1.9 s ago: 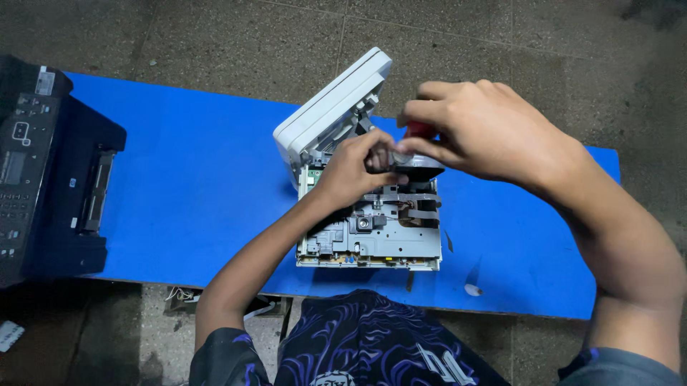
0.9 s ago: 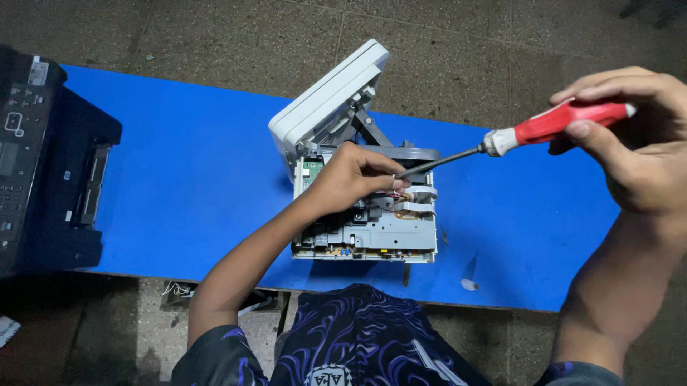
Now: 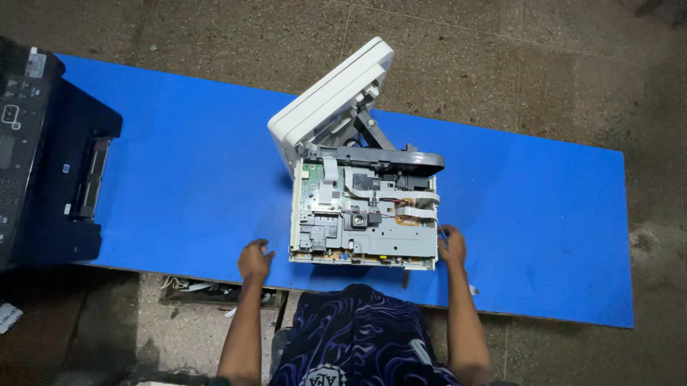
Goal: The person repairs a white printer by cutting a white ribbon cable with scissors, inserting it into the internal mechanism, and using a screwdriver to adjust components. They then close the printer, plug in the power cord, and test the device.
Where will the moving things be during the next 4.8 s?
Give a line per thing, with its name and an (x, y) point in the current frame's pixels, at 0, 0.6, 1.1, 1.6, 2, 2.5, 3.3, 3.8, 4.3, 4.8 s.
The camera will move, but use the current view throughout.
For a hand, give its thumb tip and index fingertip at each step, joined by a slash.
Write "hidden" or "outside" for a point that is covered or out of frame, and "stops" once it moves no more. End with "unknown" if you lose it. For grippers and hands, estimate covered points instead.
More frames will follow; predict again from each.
left hand: (274, 245)/(266, 235) (363, 211)/(369, 183) (366, 207)/(363, 193) (370, 193)/(366, 183) (375, 180)/(377, 164) (377, 182)/(373, 169) (336, 137)/(343, 132) (365, 203)/(355, 199) (358, 198)/(354, 196) (349, 207)/(352, 201)
right hand: (436, 217)/(440, 211) (380, 211)/(381, 190) (377, 208)/(382, 190) (378, 210)/(381, 192) (376, 209)/(378, 189) (375, 208)/(380, 187) (377, 210)/(387, 186) (380, 211)/(393, 187) (387, 201)/(389, 185) (381, 195)/(385, 181)

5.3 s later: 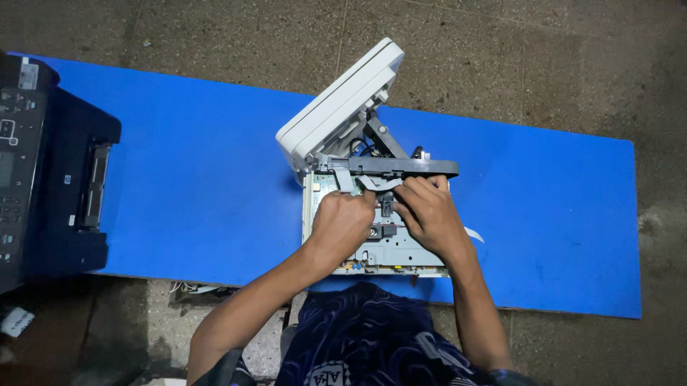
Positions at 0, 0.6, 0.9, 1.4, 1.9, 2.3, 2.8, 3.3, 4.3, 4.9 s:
white ribbon cable: (473, 235) (458, 228) (452, 226) (443, 222) (424, 221) (409, 219) (389, 216) (367, 215) (360, 215) (368, 211)
left hand: (362, 211)/(364, 204) (363, 210)/(364, 208) (364, 215)/(365, 211) (349, 224)/(351, 211) (356, 225)/(357, 210) (373, 226)/(365, 206) (363, 217)/(366, 211) (359, 212)/(364, 200) (351, 216)/(346, 205) (339, 226)/(334, 219)
right hand: (394, 206)/(396, 191) (393, 205)/(396, 191) (398, 212)/(402, 199) (465, 243)/(466, 225) (419, 237)/(409, 222) (370, 227)/(366, 211) (406, 218)/(408, 204) (374, 221)/(375, 206) (375, 215)/(373, 208) (374, 209)/(374, 200)

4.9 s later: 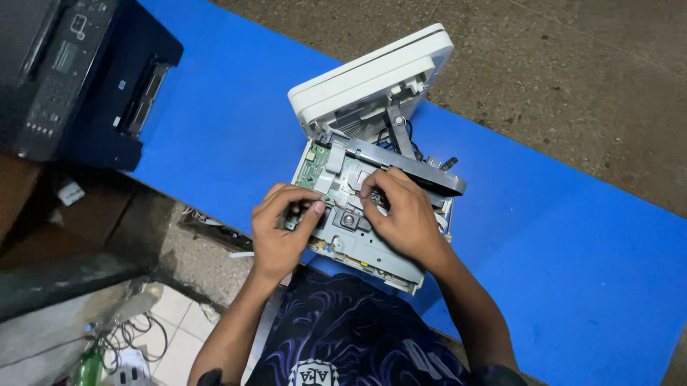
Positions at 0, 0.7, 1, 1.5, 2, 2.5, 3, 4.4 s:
left hand: (320, 205)/(316, 196) (317, 228)/(314, 218) (298, 216)/(296, 207) (286, 187)/(286, 177) (286, 184)/(286, 175) (288, 186)/(288, 176) (289, 185)/(289, 176) (296, 188)/(298, 178)
right hand: (365, 202)/(368, 193) (357, 198)/(353, 189) (358, 199)/(353, 188) (371, 211)/(363, 187) (367, 208)/(364, 187) (366, 204)/(370, 187) (360, 214)/(369, 193) (365, 211)/(374, 188)

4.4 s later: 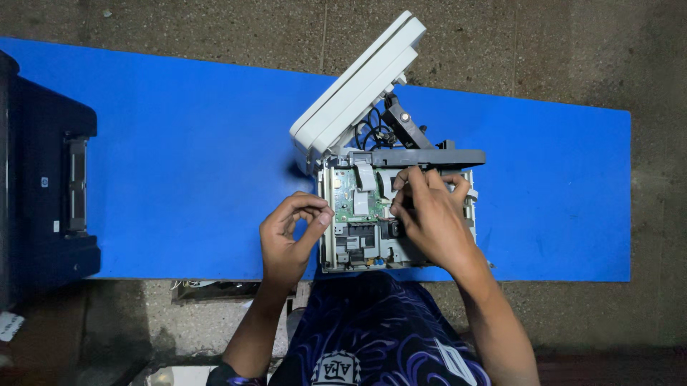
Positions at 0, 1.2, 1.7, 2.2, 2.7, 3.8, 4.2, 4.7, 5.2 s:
red-handled screwdriver: hidden hidden hidden hidden hidden (613, 316) (584, 296) (587, 278) (513, 158)
white ribbon cable: (389, 211) (389, 214) (390, 212) (410, 212) (431, 207) stops
left hand: (328, 215)/(326, 205) (341, 201)/(314, 169) (344, 203)/(313, 171) (286, 199)/(266, 177) (291, 229)/(288, 224) (427, 264)/(439, 255) (437, 261)/(450, 248) (422, 218)/(438, 212) (447, 185)/(463, 158)
right hand: (397, 209)/(400, 185) (395, 212)/(401, 190) (396, 212)/(407, 184) (402, 222)/(418, 204) (477, 233)/(479, 229) outside (670, 354)/(660, 298) (605, 300)/outside (494, 164)/(589, 136)

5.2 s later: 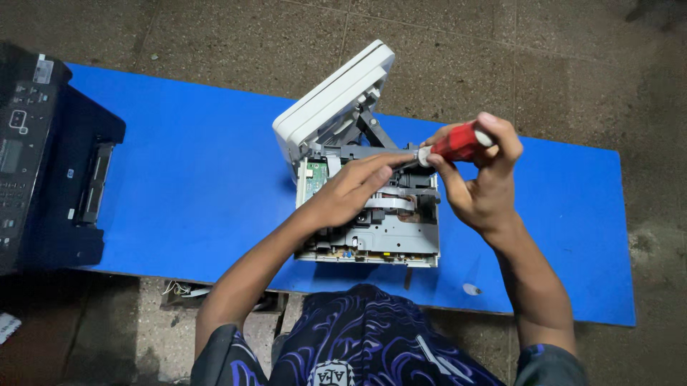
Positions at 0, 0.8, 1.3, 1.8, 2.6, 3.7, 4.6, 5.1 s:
white printer: (360, 184) (360, 184) (360, 184) (360, 184) (360, 184) (360, 184) (360, 184) (361, 164)
red-handled screwdriver: (442, 150) (417, 139) (415, 143) (408, 128) (401, 132) (407, 151) (447, 144) (466, 226)
left hand: (387, 170)/(409, 155) (390, 177)/(399, 159) (391, 175)/(393, 163) (402, 168)/(397, 159) (389, 167)/(391, 153) (398, 175)/(392, 159) (372, 168)/(369, 147) (394, 94)/(364, 43)
right hand: (429, 157)/(480, 119) (405, 151)/(433, 102) (390, 153)/(427, 104) (382, 143)/(404, 116) (389, 154)/(402, 122) (399, 138)/(414, 110) (460, 137)/(480, 124) (460, 218)/(468, 207)

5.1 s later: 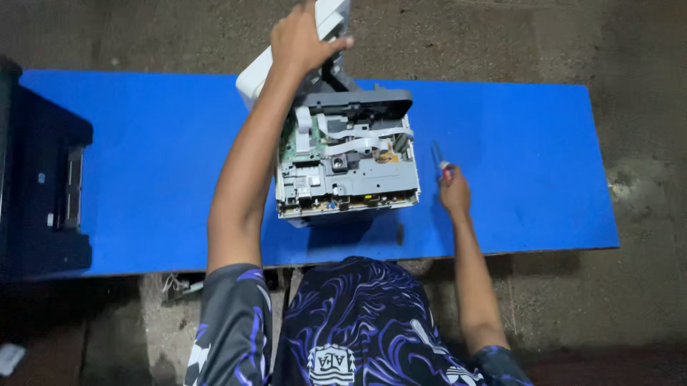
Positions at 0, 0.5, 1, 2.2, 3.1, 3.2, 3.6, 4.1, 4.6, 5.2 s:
white printer: (335, 127) (335, 125) (335, 130) (328, 207) (312, 210) (311, 208) (302, 187) (296, 182) stops
red-handled screwdriver: (445, 172) (423, 184) (423, 184) (423, 184) (423, 184) (423, 184) (423, 184) (423, 184) (423, 184) hidden
black power cord: hidden hidden hidden (403, 122) (352, 118) (349, 116) (371, 103) (445, 109) (410, 163) (363, 201)
left hand: (353, 44)/outside (340, 34)/(304, 7) (351, 36)/(324, 20) (364, 207)/(354, 143) (367, 268)/(370, 248) (373, 268)/(374, 251) (356, 265)/(365, 251) (333, 258)/(340, 240) (357, 268)/(335, 234) (312, 240)/(301, 245)
right hand: (438, 166)/(445, 154) (411, 196)/(433, 170) (366, 204)/(394, 178) (348, 239)/(352, 203) (327, 127)/(325, 114) (332, 122)/(329, 110) (374, 96)/(377, 94) (464, 68)/(461, 88) (373, 171)/(376, 154) (293, 292)/(270, 284)

